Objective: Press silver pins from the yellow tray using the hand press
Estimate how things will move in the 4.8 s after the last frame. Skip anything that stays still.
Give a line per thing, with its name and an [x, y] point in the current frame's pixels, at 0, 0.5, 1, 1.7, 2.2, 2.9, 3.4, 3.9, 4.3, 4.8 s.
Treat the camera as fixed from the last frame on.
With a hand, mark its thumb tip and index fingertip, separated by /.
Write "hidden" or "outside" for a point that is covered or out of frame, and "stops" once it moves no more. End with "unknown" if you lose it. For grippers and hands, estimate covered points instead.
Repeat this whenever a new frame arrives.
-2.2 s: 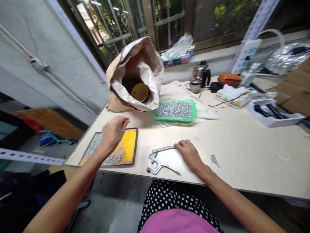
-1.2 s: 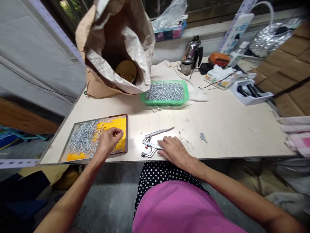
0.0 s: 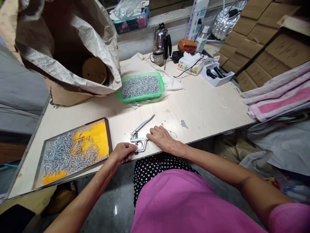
silver hand press pliers: [141, 137] [142, 138] [143, 140] [142, 140] [149, 135] [145, 135] [139, 141] [138, 141] stops
small silver pin: hidden hidden hidden hidden hidden hidden hidden hidden [93, 142] [117, 158]
left hand: [141, 147]/[135, 151] [142, 148]/[136, 151] [142, 149]/[135, 154] [137, 146]/[134, 151] [150, 141]/[149, 129] [152, 145]/[151, 136] [124, 143]/[125, 137] [89, 142]/[92, 144] [91, 141]/[92, 142] [116, 161]/[118, 156]
right hand: [151, 137]/[150, 139] [149, 144]/[146, 133] [150, 143]/[143, 123] [152, 141]/[146, 129] [155, 142]/[151, 129] [151, 136]/[149, 128] [144, 130]/[139, 128] [149, 145]/[141, 140] [145, 145]/[140, 141] [127, 148]/[127, 149]

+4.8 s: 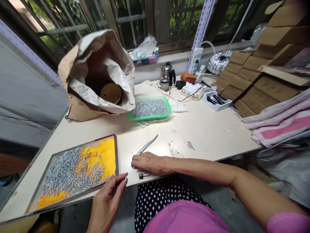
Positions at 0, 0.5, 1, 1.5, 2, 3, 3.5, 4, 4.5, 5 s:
silver hand press pliers: [144, 159] [146, 161] [146, 158] [146, 158] [147, 160] [149, 160] [150, 161] [156, 160] [153, 156] [148, 152]
small silver pin: [126, 177] [136, 168] [141, 168] [141, 169] [143, 173] [145, 171] [144, 172] hidden hidden hidden
left hand: [126, 181]/[127, 176] [139, 167]/[136, 169] [144, 167]/[141, 172] [144, 168]/[141, 175] [147, 172]/[142, 178] [151, 171]/[143, 176] [150, 171]/[143, 176] [157, 166]/[156, 151] [154, 154]/[151, 152] [160, 164]/[158, 152]
right hand: [135, 167]/[135, 168] [152, 141]/[153, 143] [160, 157]/[157, 162] [160, 159]/[156, 162] [154, 146]/[151, 146] [156, 144]/[157, 145] [158, 164]/[153, 148] [160, 167]/[155, 148] [155, 152]/[155, 151] [154, 145]/[151, 140]

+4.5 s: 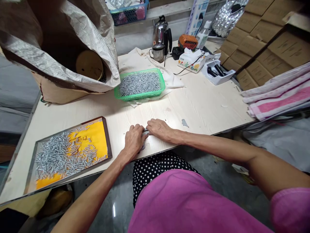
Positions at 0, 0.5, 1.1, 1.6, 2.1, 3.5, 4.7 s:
silver hand press pliers: [145, 136] [140, 133] [136, 141] [137, 138] [154, 129] [139, 136] [143, 137]
small silver pin: hidden hidden hidden hidden hidden [79, 148] [137, 146]
left hand: [146, 134]/[144, 133] [152, 144]/[150, 133] [111, 146]/[115, 142] [125, 149]/[127, 153] [118, 113]/[119, 115] [84, 149]/[84, 148] [141, 145]/[134, 152]
right hand: [147, 132]/[148, 131] [146, 126]/[143, 120] [142, 141]/[141, 139] [147, 138]/[143, 139] [163, 132]/[159, 133] [77, 147]/[82, 146] [159, 137]/[156, 139]

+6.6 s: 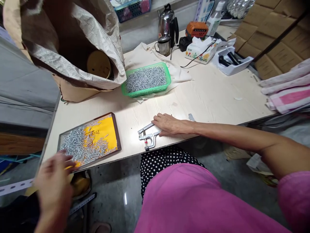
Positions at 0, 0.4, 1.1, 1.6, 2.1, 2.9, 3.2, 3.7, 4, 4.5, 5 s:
silver hand press pliers: [149, 135] [154, 132] [154, 127] [151, 127] [143, 133] [141, 134] [142, 134] [143, 130] [150, 123] stops
small silver pin: hidden hidden hidden hidden hidden [133, 150] [136, 153] [134, 151] [132, 150] [129, 150] [142, 130]
right hand: [160, 134]/[157, 126] [159, 135]/[154, 125] [162, 130]/[158, 124] [160, 130]/[152, 120] [149, 137]/[145, 132] [139, 144]/[140, 144] [140, 135]/[138, 134] [153, 129]/[154, 131] [158, 123]/[157, 123] [136, 140]/[137, 141] [156, 120]/[156, 119]

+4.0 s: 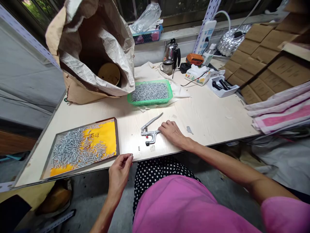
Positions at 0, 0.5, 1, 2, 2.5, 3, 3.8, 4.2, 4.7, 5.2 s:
silver hand press pliers: [152, 131] [152, 130] [151, 130] [149, 133] [148, 137] [150, 141] [151, 140] [150, 141] [151, 138] [148, 134]
small silver pin: [132, 155] [129, 155] [143, 137] [146, 140] [144, 147] [146, 151] [147, 151] hidden hidden hidden
left hand: [133, 156]/[132, 156] [131, 155]/[129, 155] [145, 136]/[143, 139] [151, 140]/[142, 145] [150, 146]/[142, 150] [151, 151]/[144, 155] [153, 150]/[145, 154] [149, 145]/[146, 141] [151, 140]/[150, 133] [150, 139]/[150, 131]
right hand: [158, 132]/[157, 132] [137, 146]/[138, 147] [158, 128]/[157, 128] [162, 133]/[159, 134] [156, 128]/[153, 127] [155, 125]/[155, 127] [159, 144]/[155, 128] [155, 143]/[155, 133] [154, 139]/[154, 133] [153, 137]/[151, 127]

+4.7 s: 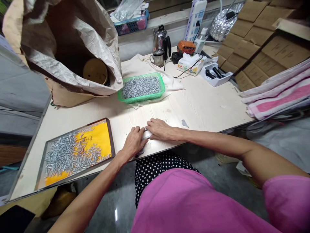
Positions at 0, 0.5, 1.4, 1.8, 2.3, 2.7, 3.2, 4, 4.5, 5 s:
silver hand press pliers: [146, 136] [143, 132] [136, 136] [134, 137] [134, 138] [134, 139] [135, 137] stops
small silver pin: hidden hidden hidden hidden hidden hidden [100, 142] [132, 147] stops
left hand: [146, 139]/[145, 131] [145, 137]/[145, 129] [160, 147]/[156, 134] [162, 149]/[157, 139] [138, 153]/[143, 146] [92, 146]/[96, 147] [101, 144]/[102, 146] [136, 146]/[132, 150] stops
right hand: [149, 137]/[149, 131] [148, 135]/[145, 125] [132, 152]/[129, 153] [132, 153]/[131, 156] [120, 125]/[115, 127] [138, 107]/[133, 103] [141, 140]/[142, 139] [143, 140]/[144, 138] [144, 141]/[142, 135] [148, 140]/[141, 124]

